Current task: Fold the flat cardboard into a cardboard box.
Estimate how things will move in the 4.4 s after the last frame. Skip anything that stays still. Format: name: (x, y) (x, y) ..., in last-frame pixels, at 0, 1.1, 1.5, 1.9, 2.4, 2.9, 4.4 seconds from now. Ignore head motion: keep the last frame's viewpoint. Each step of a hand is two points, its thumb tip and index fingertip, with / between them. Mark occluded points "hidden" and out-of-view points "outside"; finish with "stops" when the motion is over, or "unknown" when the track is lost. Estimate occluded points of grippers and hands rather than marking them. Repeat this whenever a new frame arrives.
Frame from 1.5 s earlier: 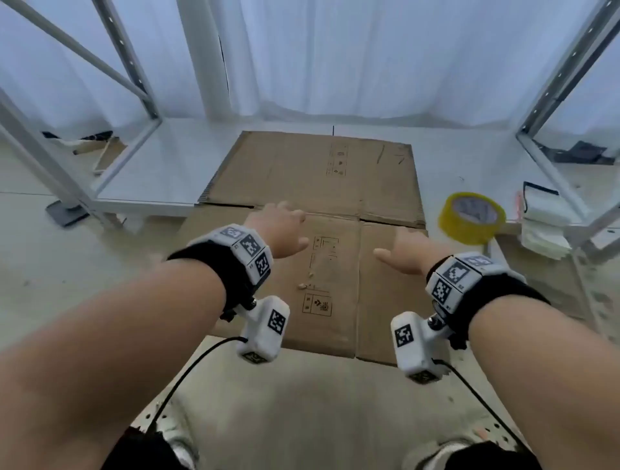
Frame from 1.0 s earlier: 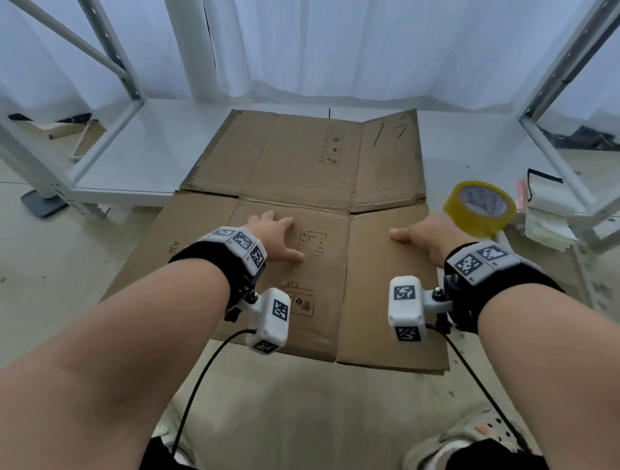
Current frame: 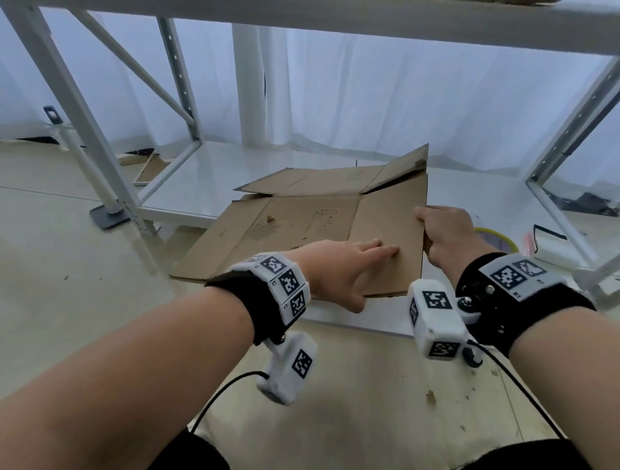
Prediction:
large brown cardboard box: (320, 215) (344, 55) (282, 41) (245, 113) (307, 154) (330, 193) (311, 224)
left hand: (365, 302)/(399, 239) outside outside (196, 45)/(199, 47) (283, 118)/(270, 117) (314, 198)/(319, 189) (296, 281)/(280, 273)
right hand: (411, 215)/(406, 213) (386, 35)/outside outside (386, 6)/outside (401, 120)/(374, 124) (360, 192)/(353, 180) (320, 283)/(339, 269)

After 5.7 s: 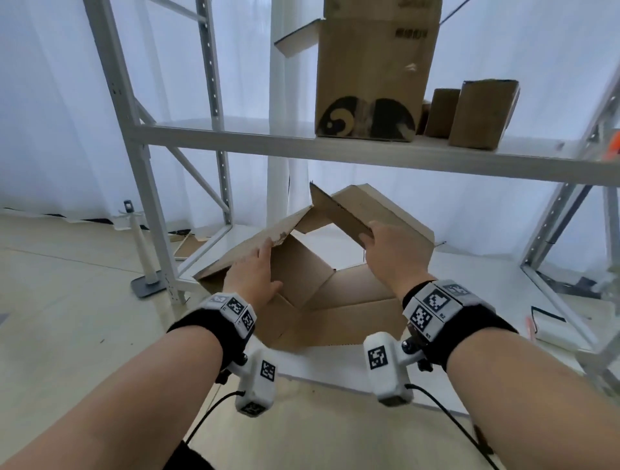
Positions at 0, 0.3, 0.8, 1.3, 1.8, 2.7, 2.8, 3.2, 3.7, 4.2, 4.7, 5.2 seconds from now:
large brown cardboard box: (325, 266) (331, 262) (333, 275) (330, 294) (330, 292) (327, 285) (327, 282) (327, 278) (342, 278) (336, 283) (337, 280) (341, 277)
left hand: (283, 280)/(266, 236) (266, 245)/(261, 230) (312, 188)/(312, 190) (323, 214)/(324, 212) (320, 214)/(310, 213) (331, 205)/(317, 205) (328, 200)/(314, 200) (334, 197)/(320, 196) (350, 212)/(346, 210) (286, 206)/(292, 203) (300, 251)/(273, 208) (296, 243)/(282, 228)
right hand: (367, 232)/(364, 234) (400, 213)/(401, 216) (399, 255)/(402, 251) (376, 269)/(392, 267) (398, 274)/(403, 281) (381, 266)/(390, 248) (377, 264)/(389, 242) (383, 256)/(392, 240) (377, 215)/(371, 203) (407, 220)/(404, 217) (394, 206)/(395, 202) (382, 209)/(387, 209)

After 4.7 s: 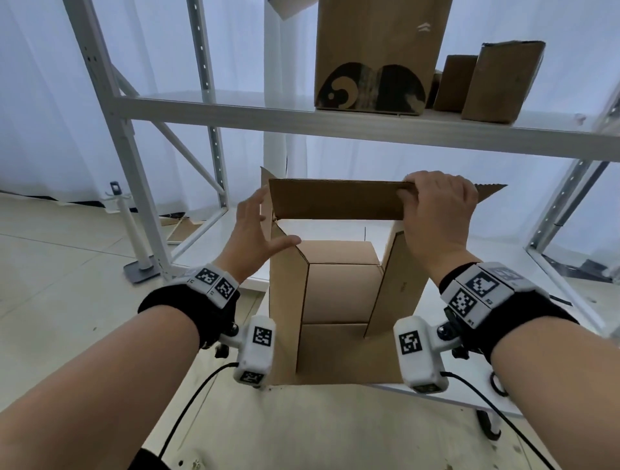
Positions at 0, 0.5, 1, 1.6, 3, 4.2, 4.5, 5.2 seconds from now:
large brown cardboard box: (341, 269) (345, 265) (340, 267) (344, 269) (348, 267) (349, 258) (346, 260) (343, 293)
left hand: (299, 237)/(268, 189) (295, 228)/(279, 211) (289, 213)/(264, 184) (284, 184)/(261, 190) (294, 250)/(273, 224) (311, 242)/(283, 226) (312, 193)/(291, 166) (285, 224)/(261, 197)
right hand: (406, 186)/(407, 182) (393, 189)/(397, 190) (388, 189)/(393, 188) (382, 275)/(382, 252) (435, 244)/(457, 215) (410, 232)/(387, 218) (419, 209)/(410, 200) (441, 233)/(430, 226)

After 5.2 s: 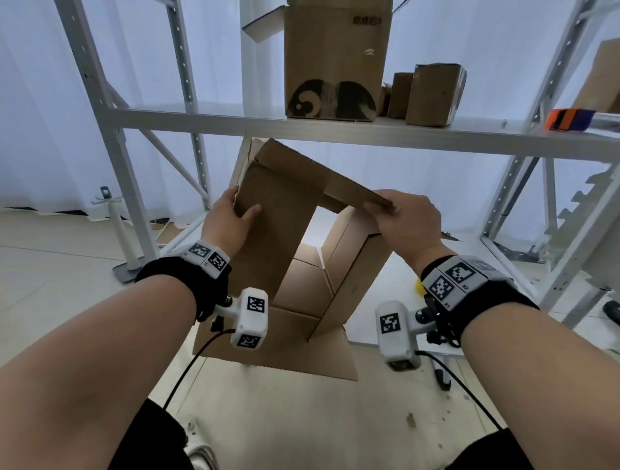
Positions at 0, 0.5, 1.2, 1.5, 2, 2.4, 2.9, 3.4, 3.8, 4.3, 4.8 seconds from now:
large brown cardboard box: (305, 252) (314, 239) (322, 246) (313, 239) (317, 246) (315, 239) (313, 230) (304, 224) (299, 223) (312, 221) (316, 219)
left hand: (260, 203)/(241, 185) (284, 205)/(268, 165) (312, 225)/(326, 188) (293, 236)/(301, 195) (323, 334)/(322, 290) (319, 282)/(340, 258) (320, 270)/(337, 262) (302, 253)/(311, 246) (295, 221)/(307, 207) (273, 195)/(270, 187) (270, 183)/(271, 198)
right hand: (369, 201)/(364, 198) (411, 228)/(412, 241) (402, 239)/(403, 236) (399, 228)/(395, 224) (392, 263)/(391, 269) (389, 260)/(388, 263) (368, 257)/(385, 223) (371, 200)/(360, 197) (333, 211)/(342, 182) (340, 206)/(357, 192) (345, 201)/(355, 191)

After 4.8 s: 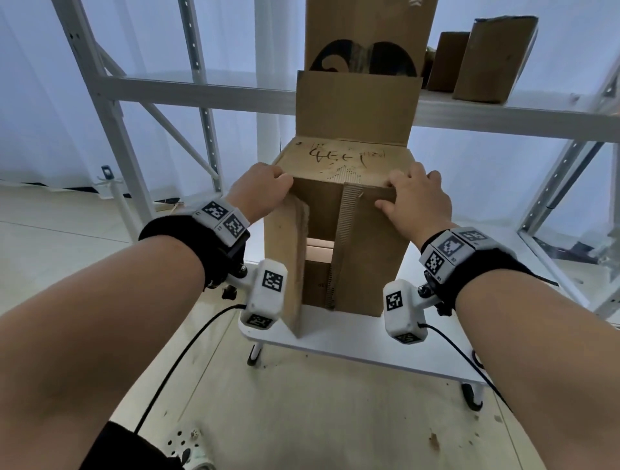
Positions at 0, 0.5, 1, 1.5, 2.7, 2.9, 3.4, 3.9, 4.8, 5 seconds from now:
large brown cardboard box: (339, 221) (334, 222) (333, 216) (325, 198) (308, 226) (310, 225) (345, 224) (328, 237) (319, 239) (321, 239)
left hand: (283, 175)/(284, 193) (299, 197)/(282, 174) (287, 215)/(269, 212) (288, 152)/(241, 136) (276, 220)/(214, 185) (254, 228)/(219, 224) (263, 262)/(265, 279) (242, 217)/(233, 223) (267, 284)/(239, 255) (256, 285)/(240, 260)
right hand: (377, 198)/(389, 185) (382, 193)/(383, 185) (382, 201)/(400, 175) (410, 161)/(428, 151) (294, 196)/(322, 169) (302, 196)/(330, 170) (394, 197)/(412, 184) (399, 236)/(408, 245) (378, 269)/(397, 260) (379, 268)/(397, 264)

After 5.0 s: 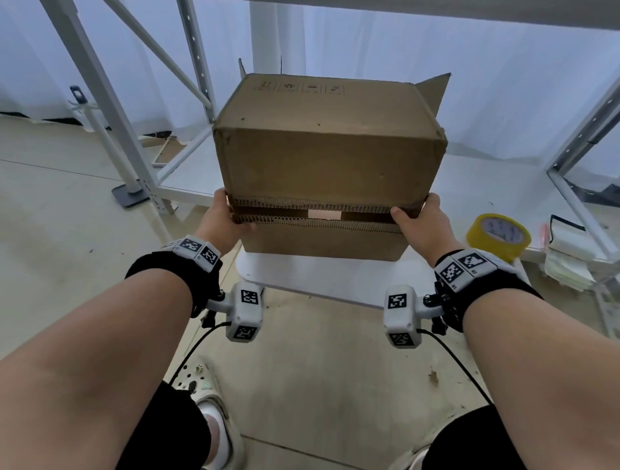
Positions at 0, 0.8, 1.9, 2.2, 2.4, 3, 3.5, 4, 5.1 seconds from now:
large brown cardboard box: (327, 172) (346, 166) (351, 135) (340, 130) (340, 98) (352, 73) (327, 185) (308, 209) (304, 194)
left hand: (253, 225)/(234, 197) (247, 178)/(212, 127) (250, 126)/(236, 98) (228, 81)/(215, 62) (212, 14)/(196, 1) outside (241, 89)/(212, 85) (247, 134)/(223, 127) (233, 130)/(209, 130)
right hand: (395, 207)/(416, 202) (434, 169)/(453, 165) (452, 133)/(455, 126) (454, 98)/(456, 76) (480, 36)/(500, 10) outside (443, 111)/(441, 97) (385, 147)/(394, 135) (375, 119)/(385, 102)

